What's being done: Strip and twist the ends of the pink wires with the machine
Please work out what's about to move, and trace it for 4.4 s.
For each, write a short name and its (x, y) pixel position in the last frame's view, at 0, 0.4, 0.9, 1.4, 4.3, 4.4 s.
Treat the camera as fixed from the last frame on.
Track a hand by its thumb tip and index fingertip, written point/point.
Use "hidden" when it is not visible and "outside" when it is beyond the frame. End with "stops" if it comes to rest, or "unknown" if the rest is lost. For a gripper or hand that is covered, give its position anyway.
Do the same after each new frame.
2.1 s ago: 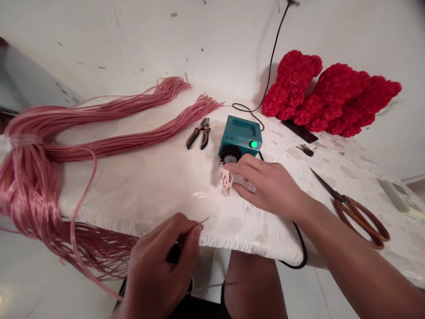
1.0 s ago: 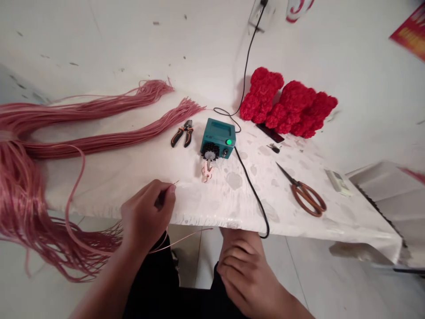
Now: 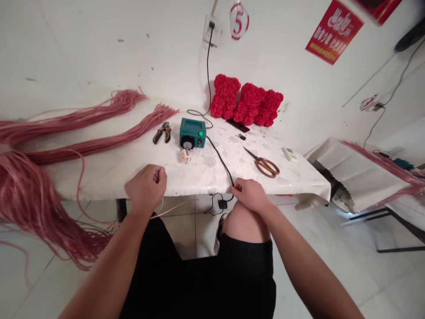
black machine cable: (227, 171) (233, 174) (235, 170) (233, 166) (215, 179) (215, 179)
right hand: (234, 189)/(237, 193) (232, 181)/(239, 187) stops

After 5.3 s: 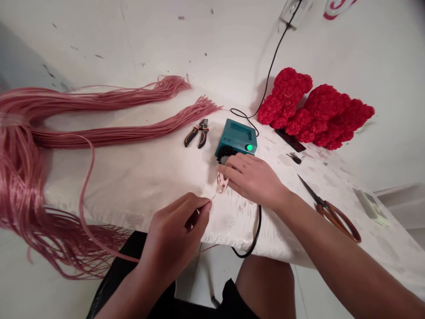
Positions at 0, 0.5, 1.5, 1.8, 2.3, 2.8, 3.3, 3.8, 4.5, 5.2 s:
single pink wire: (103, 247) (123, 235) (124, 243) (123, 242) (117, 242) (123, 233) (122, 244) (83, 279) (75, 295) (70, 279)
left hand: (208, 207)/(211, 214) (213, 205)/(215, 213) (216, 198)/(216, 208) (217, 198)/(215, 208) (216, 197)/(213, 209) (217, 195)/(216, 206) (214, 203)/(214, 213) (204, 236)/(202, 254) (204, 257)/(206, 272) (205, 193)/(195, 200)
right hand: (225, 174)/(220, 171) (226, 171)/(220, 172) (226, 173)/(219, 170) (228, 172)/(220, 168) (240, 168)/(229, 154) (249, 143)/(243, 140) (250, 144)/(245, 140) (251, 144)/(244, 140) (331, 219)/(325, 215) (333, 211)/(333, 205)

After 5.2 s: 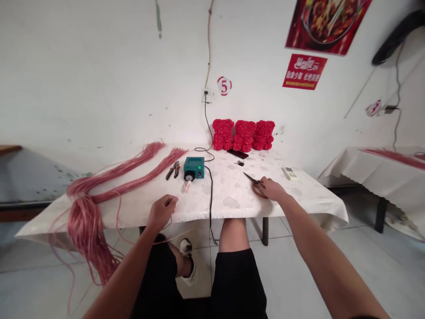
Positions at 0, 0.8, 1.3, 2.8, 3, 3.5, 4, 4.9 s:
single pink wire: (129, 241) (127, 235) (137, 232) (142, 256) (141, 256) (141, 255) (144, 259) (140, 262)
brown-handled scissors: (258, 184) (243, 238) (219, 252) (201, 276) (199, 277) (197, 280) (196, 290) (193, 294)
left hand: (179, 196)/(176, 203) (181, 197)/(177, 202) (177, 205)/(178, 208) (188, 256)/(189, 266) (187, 258)/(187, 268) (186, 257)/(187, 268) (187, 258)/(188, 266) (184, 260)/(186, 267)
right hand: (258, 185)/(260, 182) (242, 259)/(235, 238) (215, 275)/(214, 263) (194, 282)/(188, 311) (193, 284)/(188, 313) (193, 290)/(189, 314) (189, 301)/(187, 318) (184, 308)/outside

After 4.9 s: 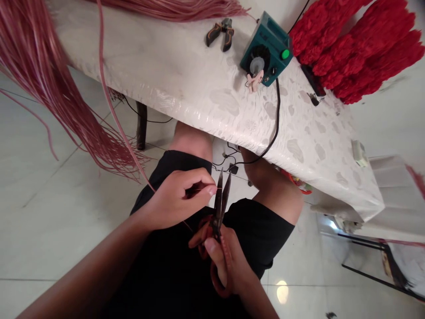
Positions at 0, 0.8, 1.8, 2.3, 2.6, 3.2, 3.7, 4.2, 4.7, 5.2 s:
single pink wire: (136, 159) (136, 160) (135, 160) (134, 158) (135, 161) (137, 158) (137, 149) (164, 166) (172, 158) (170, 155)
brown-handled scissors: (216, 230) (215, 230) (235, 223) (326, 140) (316, 139) stops
left hand: (212, 187)/(211, 195) (212, 190)/(209, 201) (212, 189)/(209, 199) (212, 186)/(211, 196) (211, 184)/(211, 194) (209, 181)/(211, 190) (212, 200)/(232, 183) (227, 212)/(237, 218) (229, 199)/(232, 213) (233, 208)/(261, 205)
right hand: (203, 241)/(193, 246) (201, 242)/(192, 247) (227, 231)/(213, 247) (316, 143)/(327, 158) (348, 136)/(339, 140) (183, 243)/(186, 253) (207, 223)/(209, 242) (236, 218)/(232, 225) (252, 211)/(251, 198) (250, 216)/(243, 219)

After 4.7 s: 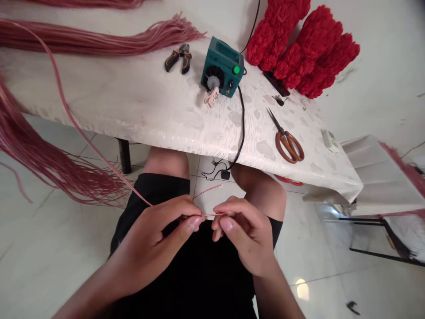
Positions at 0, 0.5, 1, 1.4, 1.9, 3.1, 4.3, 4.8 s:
single pink wire: (133, 189) (125, 189) (140, 184) (141, 187) (134, 195) (136, 191) (122, 177) outside
left hand: (199, 215)/(204, 228) (201, 224)/(222, 218) (204, 229)/(228, 225) (212, 232)/(214, 240) (208, 225)/(206, 241) (209, 241)/(197, 262) (199, 219)/(204, 234) (152, 171)/(159, 187)
right hand: (222, 222)/(216, 212) (219, 229)/(211, 233) (222, 229)/(215, 230) (214, 231)/(213, 241) (209, 239)/(202, 251) (219, 242)/(220, 254) (208, 229)/(198, 223) unknown

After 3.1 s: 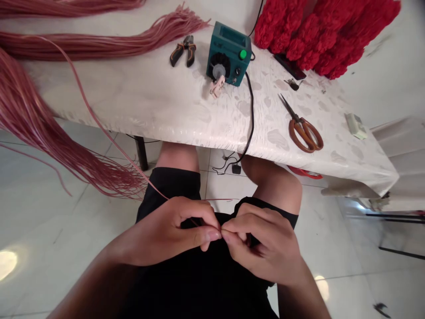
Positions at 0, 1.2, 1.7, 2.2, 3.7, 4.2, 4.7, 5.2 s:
single pink wire: (149, 182) (135, 169) (21, 158) hidden (74, 88) (89, 98) (106, 90) (116, 94)
pale pink machine clip: (217, 86) (217, 86) (217, 86) (217, 86) (207, 81) (207, 92) (208, 90) (208, 94)
left hand: (219, 230)/(208, 248) (208, 208)/(213, 223) (160, 161)/(168, 178) unknown
right hand: (228, 231)/(230, 242) (218, 218)/(208, 212) unknown

